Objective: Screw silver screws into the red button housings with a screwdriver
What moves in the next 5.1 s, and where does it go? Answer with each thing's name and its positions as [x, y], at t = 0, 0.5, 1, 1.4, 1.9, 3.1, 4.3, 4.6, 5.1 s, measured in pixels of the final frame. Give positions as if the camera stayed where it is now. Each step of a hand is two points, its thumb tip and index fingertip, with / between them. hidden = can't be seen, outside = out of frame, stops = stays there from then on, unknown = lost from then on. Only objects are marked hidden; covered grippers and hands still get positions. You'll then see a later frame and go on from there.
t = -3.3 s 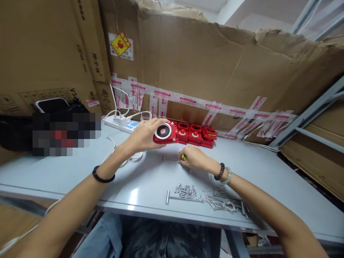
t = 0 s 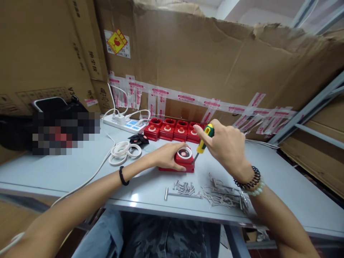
right hand: [197, 127]/[207, 133] [198, 134]/[206, 132] [199, 138]/[200, 135] [199, 137]/[197, 133] [198, 134]/[199, 132] [202, 136]/[200, 127] [199, 135]/[202, 131] [200, 133]/[206, 131] [201, 134]/[205, 126]

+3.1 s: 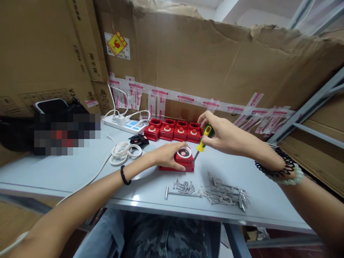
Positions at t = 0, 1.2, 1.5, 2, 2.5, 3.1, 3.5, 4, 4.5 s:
green and yellow screwdriver: [203, 143] [201, 141] [201, 141] [203, 143] [214, 133] [216, 172] [214, 172] stops
right hand: [201, 136]/[199, 127] [198, 134]/[201, 131] [199, 132]/[204, 131] [200, 134]/[203, 126] [210, 126]/[208, 122] [193, 162]/[197, 164] stops

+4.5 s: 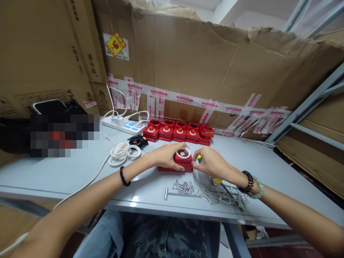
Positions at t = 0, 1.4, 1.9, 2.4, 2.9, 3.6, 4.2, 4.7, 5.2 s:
green and yellow screwdriver: [213, 175] [202, 136] [200, 134] stops
right hand: [195, 163]/[194, 164] [208, 111]/[205, 125] [198, 116]/[201, 122] [195, 128]/[198, 126] [196, 125]/[202, 126] [199, 130]/[200, 124] [197, 125]/[199, 126] [198, 128]/[197, 122] [197, 127]/[197, 122]

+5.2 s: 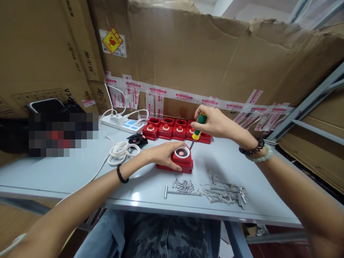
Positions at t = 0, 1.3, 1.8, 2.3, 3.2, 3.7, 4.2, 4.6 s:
red button housing with white ring: [179, 160] [180, 160] [179, 160] [179, 160] [174, 153] [180, 152] stops
green and yellow screwdriver: [198, 131] [225, 148] [218, 156] [229, 192] [206, 149] [211, 145] [206, 139] [206, 138]
left hand: [181, 172]/[188, 152] [181, 171]/[188, 150] [181, 171]/[188, 152] [181, 172]/[189, 151] [172, 157]/[180, 139] [182, 164]/[188, 136] [182, 164]/[187, 139] [182, 165]/[187, 139]
right hand: [197, 125]/[197, 119] [196, 136]/[195, 138] [192, 152]/[190, 151] [197, 183]/[198, 183] [201, 138]/[201, 128] [207, 128]/[214, 137] [204, 121]/[208, 130] [207, 121]/[210, 129]

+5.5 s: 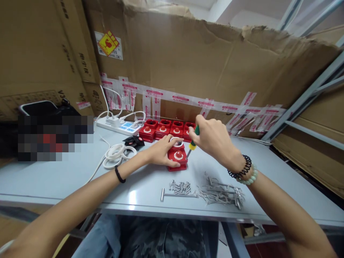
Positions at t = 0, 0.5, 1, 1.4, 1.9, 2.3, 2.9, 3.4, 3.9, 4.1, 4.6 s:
right hand: [192, 128]/[196, 128] [186, 138]/[189, 135] [191, 137]/[192, 135] [189, 137]/[188, 133] [191, 131]/[192, 130] [191, 129]/[193, 129] [192, 133]/[193, 130] [191, 129]/[194, 120] [194, 130]/[194, 125] [192, 136]/[193, 124] [192, 134]/[191, 124]

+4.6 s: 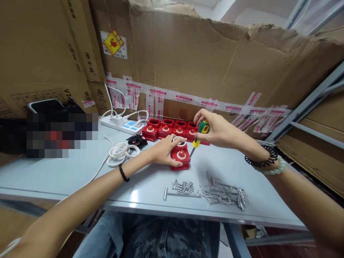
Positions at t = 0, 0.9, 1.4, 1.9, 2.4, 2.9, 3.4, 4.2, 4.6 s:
green and yellow screwdriver: [198, 138] [198, 137] [202, 132] [196, 154] [198, 150] [205, 140] [197, 137] [203, 138] [203, 137]
left hand: [181, 166]/[187, 141] [181, 166]/[186, 142] [181, 165]/[186, 141] [182, 166]/[186, 139] [187, 183]/[185, 177] [174, 165]/[187, 151] [176, 156]/[183, 141] [179, 159]/[184, 141] [178, 159]/[183, 141]
right hand: [196, 134]/[196, 123] [196, 137]/[197, 124] [202, 124]/[203, 117] [194, 145]/[193, 138] [195, 143]/[195, 134] [204, 131]/[205, 122] [196, 130]/[197, 124] [202, 130]/[204, 124] [204, 128]/[205, 123]

